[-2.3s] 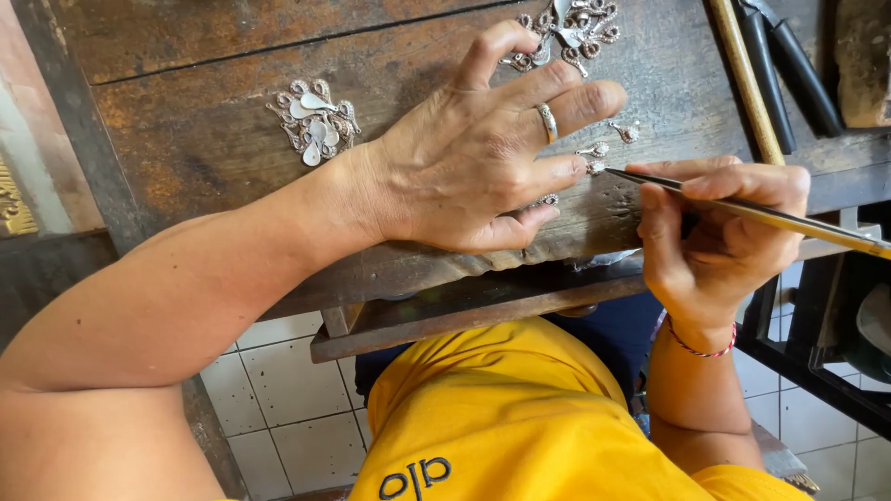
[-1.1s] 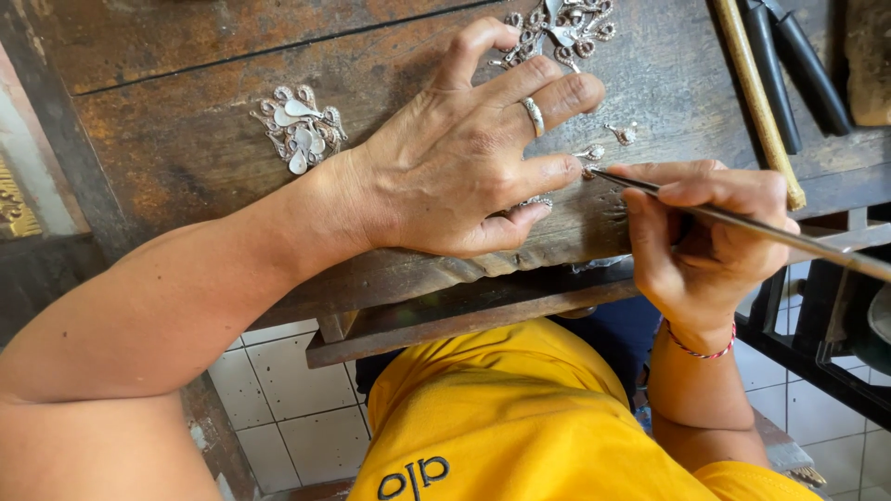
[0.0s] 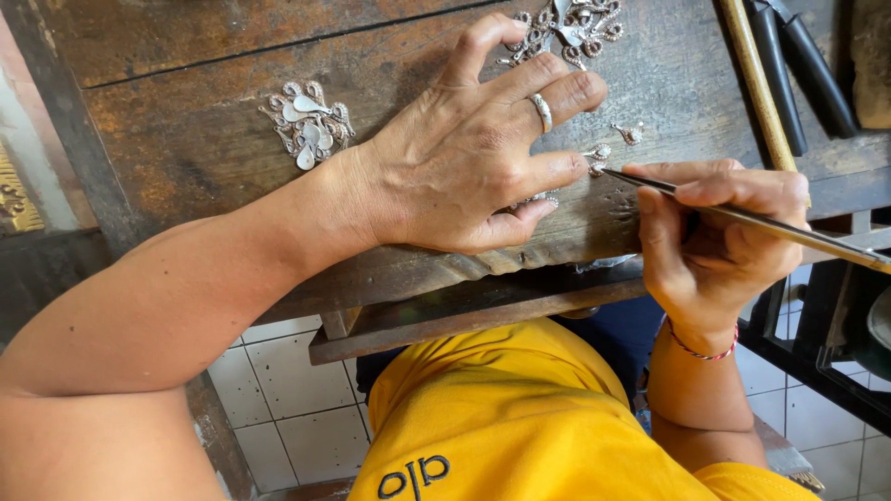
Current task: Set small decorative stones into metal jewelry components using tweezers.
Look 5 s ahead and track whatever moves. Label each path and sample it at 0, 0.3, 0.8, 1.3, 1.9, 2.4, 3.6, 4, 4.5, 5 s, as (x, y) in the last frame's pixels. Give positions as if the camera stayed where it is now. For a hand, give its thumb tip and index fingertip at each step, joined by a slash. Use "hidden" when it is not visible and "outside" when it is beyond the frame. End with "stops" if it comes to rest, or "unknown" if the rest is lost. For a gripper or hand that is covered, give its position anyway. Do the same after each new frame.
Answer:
long metal tweezers: (749, 218) (752, 222) (747, 228) (766, 201) (765, 189) (754, 204) (771, 217) (715, 235) (761, 232) (775, 232)
left hand: (545, 199)/(564, 168) (544, 198)/(570, 168) (553, 206)/(579, 155) (547, 205)/(581, 153) (576, 231)/(594, 125) (570, 232)/(594, 135) (524, 117)/(572, 77) (543, 115)/(527, 102) (514, 94)/(510, 69) (535, 106)/(560, 83)
right hand: (651, 182)/(698, 197) (646, 183)/(692, 191) (643, 173)/(691, 186) (676, 169)/(719, 178) (678, 152)/(726, 168) (648, 158)/(694, 174) (684, 182)/(735, 193) (608, 199)/(651, 209) (678, 198)/(736, 214) (686, 191)/(752, 210)

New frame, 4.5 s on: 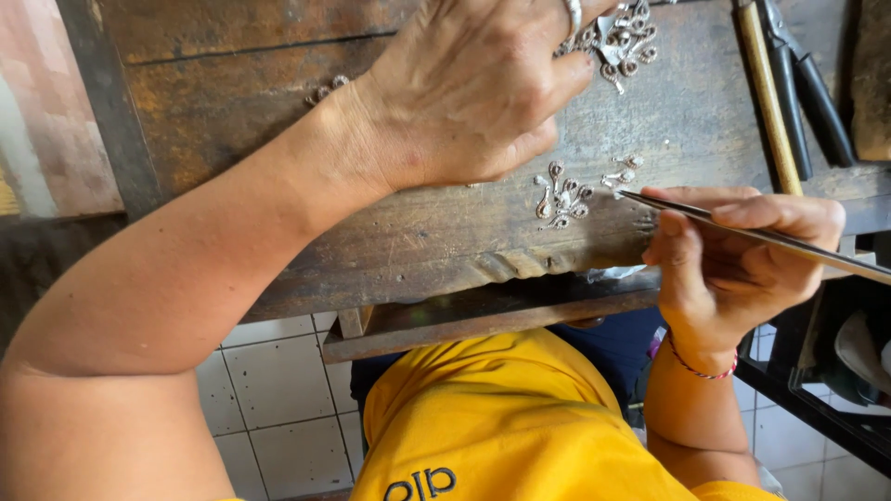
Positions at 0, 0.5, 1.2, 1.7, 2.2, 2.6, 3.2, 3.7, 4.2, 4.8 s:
long metal tweezers: (759, 235) (769, 238) (716, 238) (772, 232) (767, 227) (746, 245) (764, 236) (757, 237) (750, 245) (765, 229)
left hand: (538, 100)/(538, 77) (556, 113)/(584, 92) (573, 166)/(599, 120) (584, 199)/(605, 157) (586, 229)/(599, 184) (591, 231)/(585, 174) (601, 276)/(591, 186) (602, 269)/(601, 171) (600, 267)/(598, 170) (602, 251)/(600, 170)
right hand: (684, 203)/(736, 219) (690, 199)/(749, 216) (668, 185)/(677, 207) (677, 179)/(725, 198) (681, 183)/(725, 201) (661, 188)/(708, 215) (678, 186)/(731, 209) (673, 186)/(721, 209) (665, 185)/(701, 214) (679, 183)/(723, 206)

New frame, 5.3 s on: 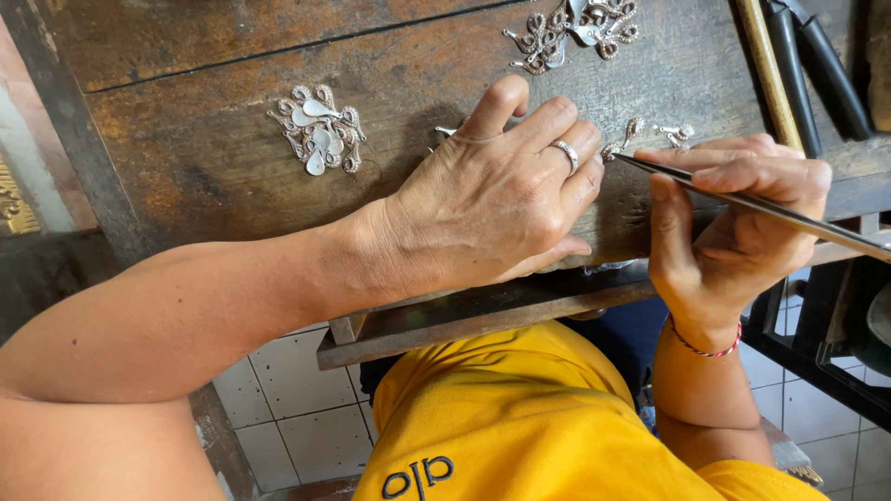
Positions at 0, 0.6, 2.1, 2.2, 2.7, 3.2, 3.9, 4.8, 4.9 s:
long metal tweezers: (759, 205) (767, 210) (720, 233) (717, 229) (781, 202) (798, 225) (798, 232) (816, 179) (819, 172)
left hand: (586, 240)/(576, 157) (587, 240)/(571, 162) (520, 55)/(527, 42) (527, 69)/(527, 56) (560, 153)/(562, 123) (569, 129)/(601, 25) (594, 209)/(614, 109) (589, 225)/(594, 138) (579, 228)/(598, 143)
right hand: (667, 165)/(719, 184) (669, 162)/(721, 183) (603, 200)/(660, 204) (598, 198)/(651, 203) (695, 158)/(752, 177) (689, 168)/(750, 188) (708, 166)/(758, 193) (743, 141)/(798, 153) (738, 140)/(824, 154)

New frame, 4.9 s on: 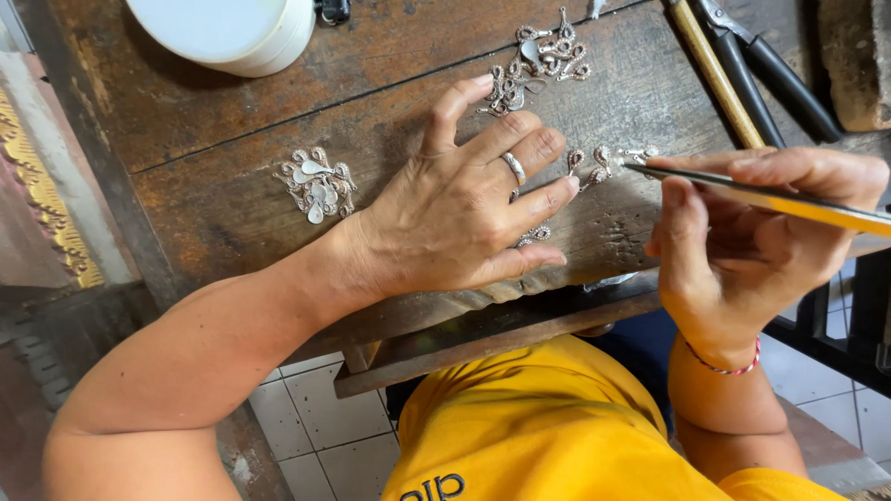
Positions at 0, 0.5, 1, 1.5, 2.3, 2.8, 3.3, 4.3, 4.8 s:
long metal tweezers: (763, 196) (735, 180) (703, 216) (717, 200) (718, 206) (723, 203) (719, 203) (731, 212) (736, 207)
right hand: (689, 171)/(762, 181) (647, 161)/(692, 168) (605, 174)/(651, 180) (627, 172)/(682, 174) (628, 176)/(679, 180) (632, 175)/(685, 178) (627, 174)/(680, 180) (629, 170)/(665, 175) (637, 174)/(694, 181)

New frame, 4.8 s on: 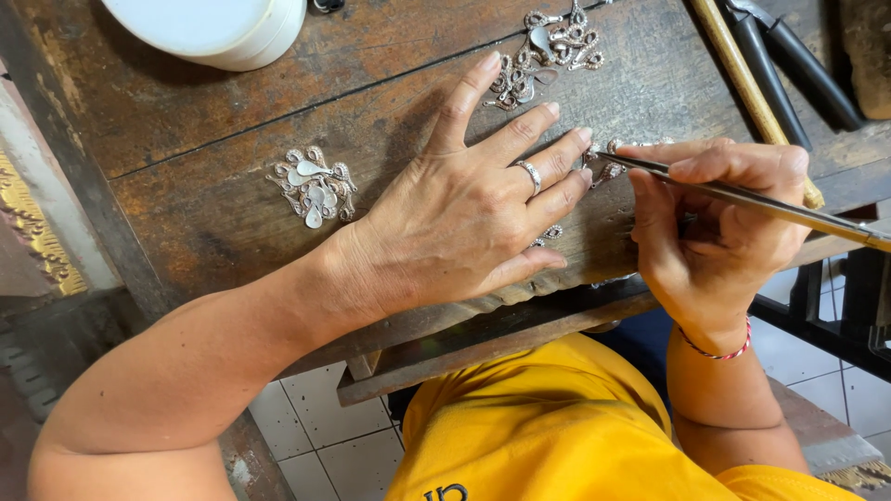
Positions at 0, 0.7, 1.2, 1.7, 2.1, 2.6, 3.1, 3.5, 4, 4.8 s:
long metal tweezers: (745, 198) (749, 197) (745, 199) (751, 196) (744, 194) (677, 224) (659, 229) (743, 177) (720, 215) (739, 174)
left hand: (559, 264)/(586, 170) (560, 263)/(585, 168) (559, 265)/(583, 170) (558, 262)/(586, 166) (556, 263)/(582, 162) (522, 93)/(555, 61) (519, 96)/(542, 85) (565, 239)/(554, 162) (556, 260)/(568, 167) (554, 249)/(579, 163)
right hand: (641, 164)/(701, 171) (642, 162)/(686, 170) (642, 163)/(694, 171) (646, 162)/(694, 167) (648, 159)/(696, 169) (595, 201)/(638, 205) (552, 205)/(588, 220) (659, 157)/(715, 163) (611, 163)/(625, 191) (637, 153)/(678, 162)

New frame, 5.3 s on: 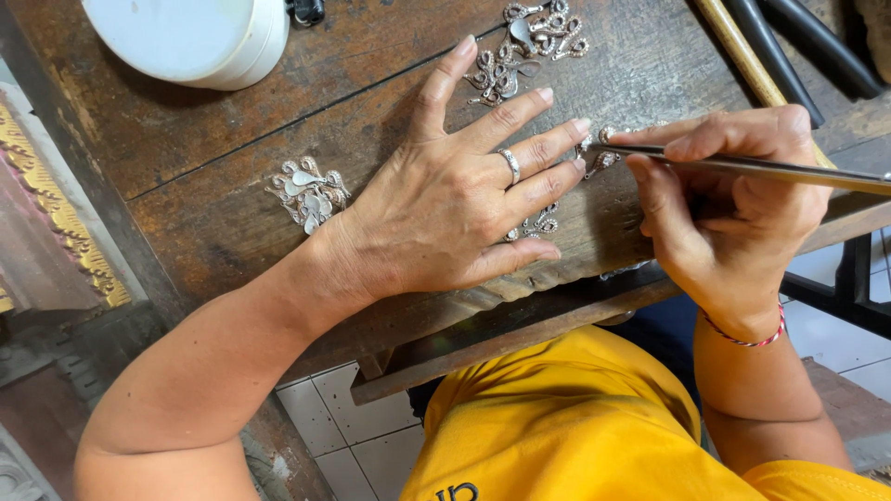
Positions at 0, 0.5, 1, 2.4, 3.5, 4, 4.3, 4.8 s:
long metal tweezers: (743, 167) (748, 173) (719, 176) (731, 193) (738, 142) (696, 123) stops
left hand: (556, 253)/(579, 162) (559, 253)/(581, 159) (551, 257)/(569, 166) (560, 262)/(578, 168) (524, 155)/(553, 85) (463, 183)/(446, 134) (470, 143)/(471, 146) (471, 168)/(471, 154)
right hand: (635, 140)/(690, 153) (628, 148)/(675, 150) (619, 163)/(646, 159) (641, 153)/(658, 157) (695, 119)/(743, 135) (661, 114)/(700, 117) (651, 117)/(692, 118) (648, 115)/(691, 118)

